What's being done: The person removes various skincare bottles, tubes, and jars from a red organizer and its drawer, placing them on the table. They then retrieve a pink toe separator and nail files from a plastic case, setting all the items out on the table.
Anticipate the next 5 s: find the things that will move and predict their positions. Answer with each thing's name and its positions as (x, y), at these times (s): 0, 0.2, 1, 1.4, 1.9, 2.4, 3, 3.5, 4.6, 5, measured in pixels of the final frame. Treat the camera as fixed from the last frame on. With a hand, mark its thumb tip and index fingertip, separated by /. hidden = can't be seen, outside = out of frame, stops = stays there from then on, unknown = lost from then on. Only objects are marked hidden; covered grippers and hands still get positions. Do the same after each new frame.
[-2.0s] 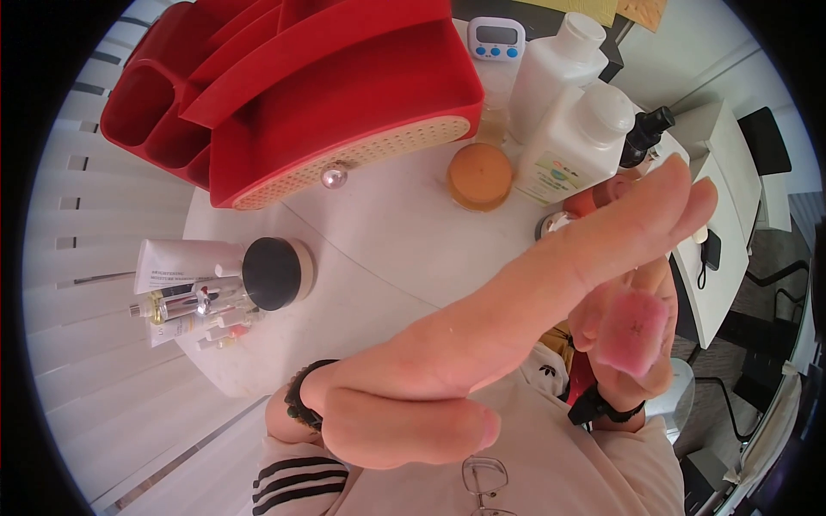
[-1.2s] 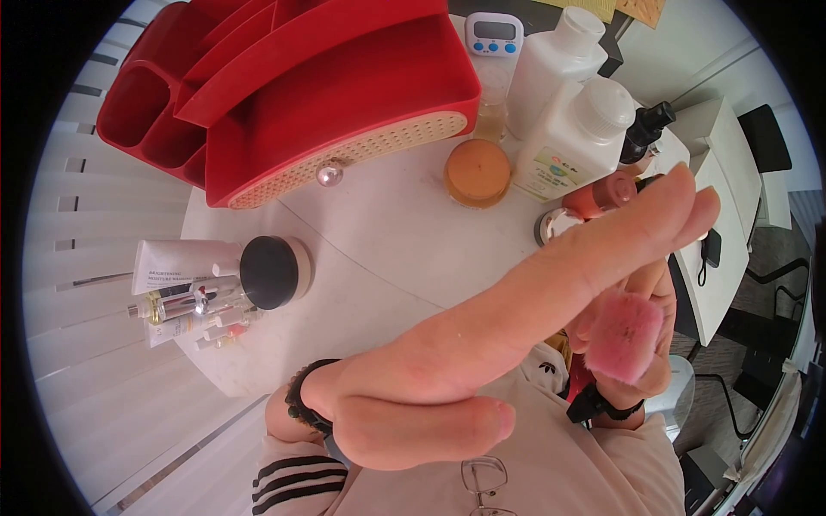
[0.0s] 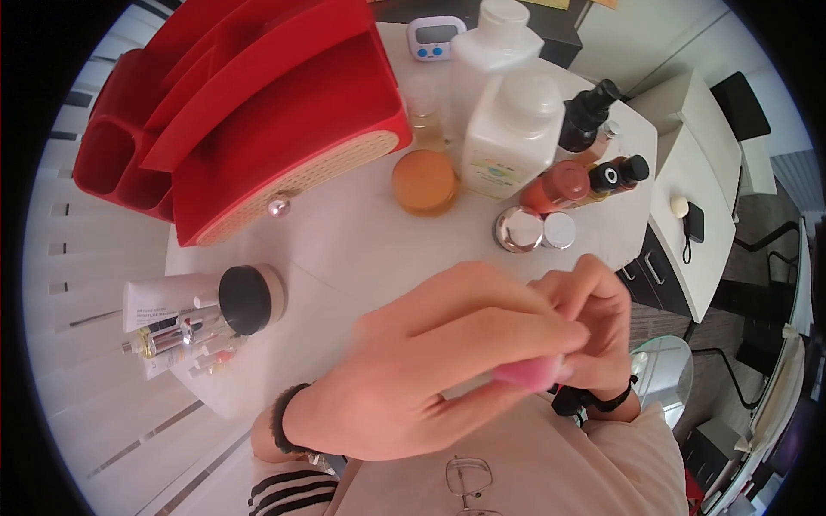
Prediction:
pink foam block: (529, 372) (487, 319) (474, 238) stops
left hand: (508, 392)/(563, 325) (476, 327)/(505, 280) (494, 308)/(513, 202) (550, 334)/(577, 153) (538, 372)/(586, 198) (532, 337)/(551, 183) (518, 382)/(601, 306) (535, 397)/(623, 322) (583, 365)/(533, 233) (565, 324)/(470, 159)
right hand: (556, 371)/(568, 311) (528, 340)/(539, 306) (524, 343)/(523, 327) (491, 440)/(461, 414) (471, 434)/(462, 425) (470, 432)/(456, 408) (472, 441)/(460, 390) (471, 415)/(462, 401) (469, 430)/(455, 426) (487, 434)/(479, 437)

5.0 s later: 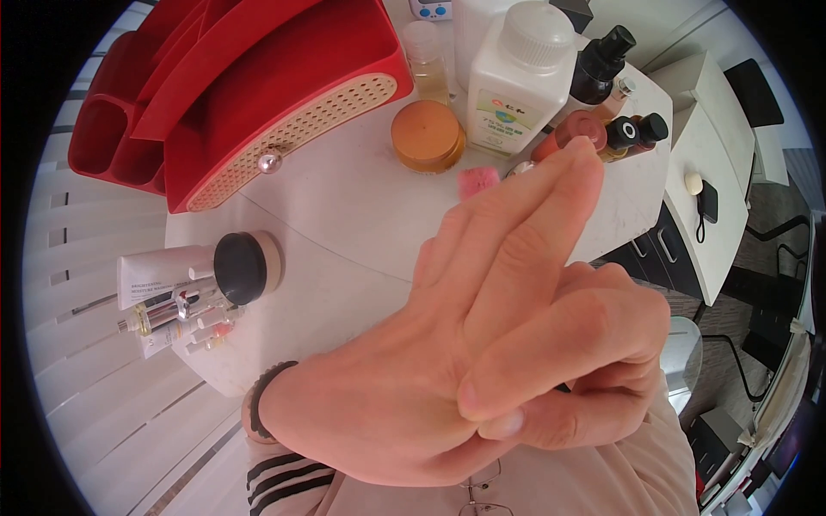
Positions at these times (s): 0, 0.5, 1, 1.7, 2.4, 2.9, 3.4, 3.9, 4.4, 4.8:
left hand: (595, 275)/(476, 74) (560, 244)/(413, 66) (581, 129)/(431, 35) (443, 38)/(443, 30) (646, 248)/outside (486, 283)/(431, 128) (500, 312)/(479, 194) (497, 361)/(519, 284) (601, 265)/(468, 10) (508, 192)/(276, 4)
right hand: (498, 413)/(489, 417) (509, 416)/(503, 401) (483, 386)/(472, 376) (473, 413)/(454, 376) (468, 414)/(458, 395) (469, 414)/(494, 326) (485, 408)/(494, 351) (473, 417)/(496, 353) (481, 409)/(500, 362) (472, 415)/(498, 363)

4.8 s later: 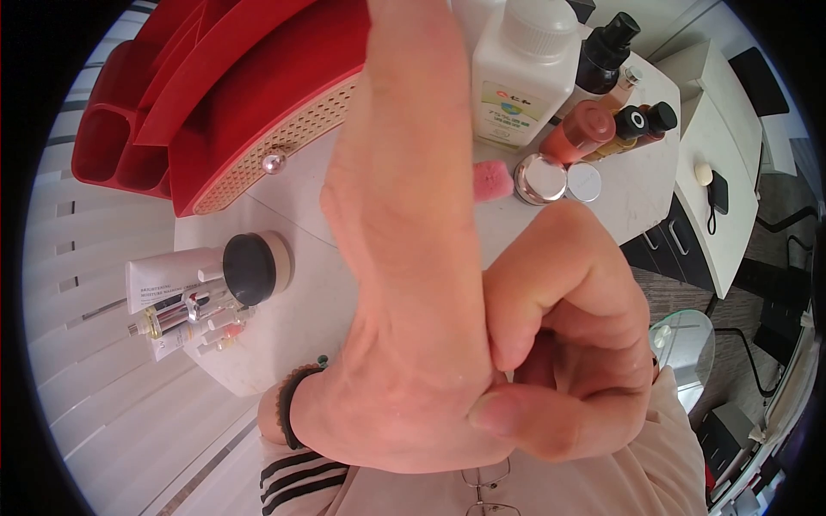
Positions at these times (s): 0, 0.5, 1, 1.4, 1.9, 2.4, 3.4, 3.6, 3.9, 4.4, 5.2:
red drawer with rattan front: hidden hidden hidden hidden hidden (291, 69) (279, 112) (284, 127) (294, 155) (308, 165) (319, 172)
translucent plastic case: hidden hidden hidden hidden hidden hidden (234, 103) (234, 103) (234, 103) (292, 114) (306, 130)
left hand: (514, 185)/(266, 5) (455, 117)/(243, 24) outside/(281, 37) (504, 221)/(483, 49) (406, 303)/(344, 153) (334, 147)/(270, 61) (330, 154)/(298, 107) (338, 184)/(302, 132) (340, 217)/(317, 171) (251, 174)/(266, 121) (274, 190)/(270, 121)
right hand: (482, 415)/(508, 363) (474, 410)/(504, 360) (475, 403)/(523, 351) (476, 416)/(530, 361) (454, 322)/(448, 319) (439, 289)/(437, 281) (437, 289)/(435, 283) (438, 290)/(435, 284) (439, 291)/(437, 282) (394, 298)/(363, 212) (353, 279)/(314, 180)

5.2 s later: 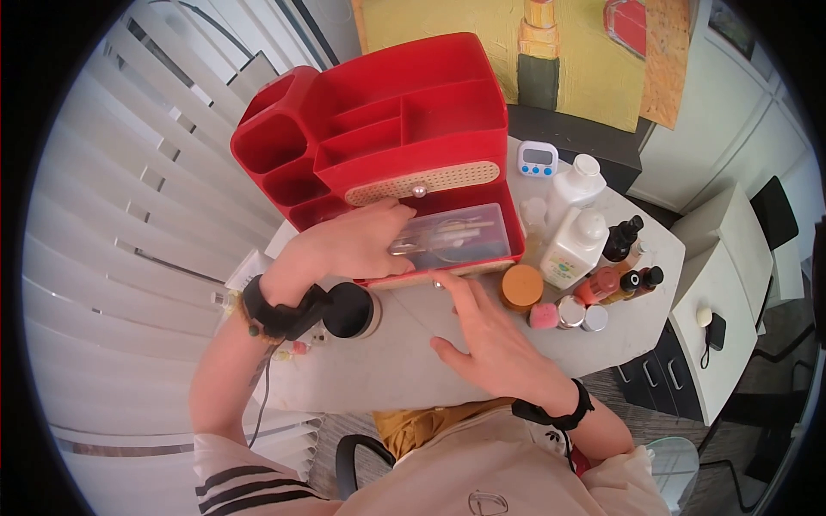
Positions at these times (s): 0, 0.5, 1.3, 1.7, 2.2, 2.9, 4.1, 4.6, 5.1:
red drawer with rattan front: (439, 267) (441, 270) (436, 218) (426, 209) stops
translucent plastic case: (441, 237) (443, 237) (353, 405) (377, 426) (393, 393) (452, 366) (420, 377) (411, 383) (420, 390)
left hand: (403, 265)/(410, 216) (408, 264)/(407, 220) (330, 411)/(323, 367) (366, 422)/(370, 387) (385, 398)/(381, 361) (408, 399)/(375, 340) (415, 404)/(376, 338) (407, 401)/(370, 346) (412, 407)/(375, 359)
right hand: (443, 341)/(443, 272) (444, 341)/(450, 285) (423, 284)/(432, 235) (405, 285)/(417, 227) (442, 404)/(421, 346) (479, 390)/(470, 323) (464, 390)/(458, 332) (455, 398)/(450, 340) (457, 399)/(455, 353)

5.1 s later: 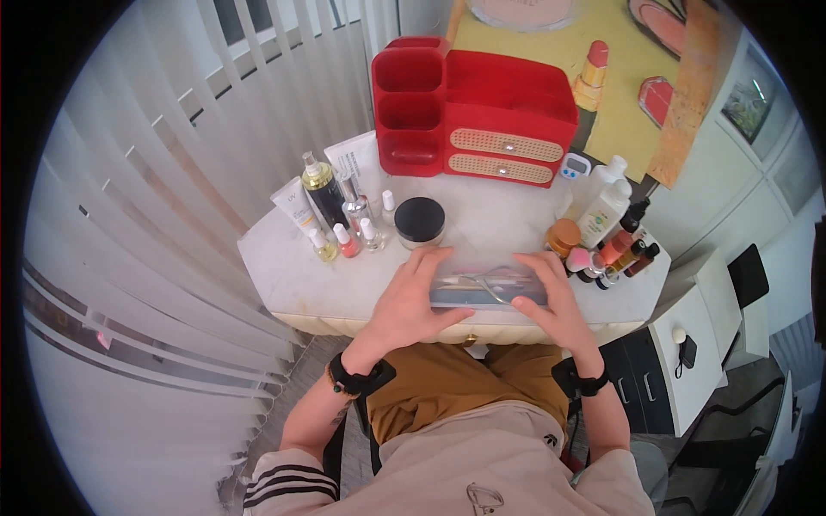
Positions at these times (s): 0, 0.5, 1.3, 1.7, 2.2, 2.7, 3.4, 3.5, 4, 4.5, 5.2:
translucent plastic case: (488, 284) (498, 288) (495, 291) (505, 300) (502, 291) (501, 291) (498, 292) (499, 292) (503, 291) stops
metal cuticle nippers: (487, 285) (487, 285) (487, 285) (487, 285) (487, 285) hidden hidden hidden (511, 294) (514, 292) (526, 296)
left hand: (465, 312)/(452, 250) (479, 318)/(476, 257) (477, 310)/(496, 281) (483, 301)/(502, 276) (484, 262)/(493, 249) (503, 323)/(499, 280) (505, 320)/(492, 286) (505, 320)/(492, 285) (506, 318)/(490, 283) (506, 316)/(491, 284) (511, 318)/(517, 294)
right hand: (515, 302)/(521, 258) (515, 317)/(518, 262) (519, 320)/(521, 266) (523, 323)/(536, 256) (527, 321)/(550, 259) stops

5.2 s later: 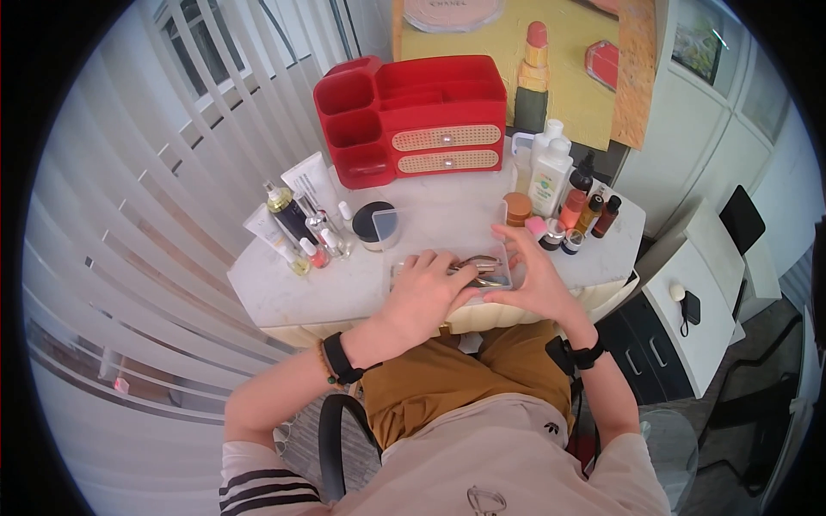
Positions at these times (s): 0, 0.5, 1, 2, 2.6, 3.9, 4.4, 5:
metal cuticle nippers: (478, 270) (481, 270) (432, 164) (438, 215) stops
left hand: (470, 295)/(471, 271) (468, 289)/(468, 278) (424, 196)/(423, 193) (438, 216)/(440, 210) (465, 308)/(458, 269) (480, 296)/(450, 267) stops

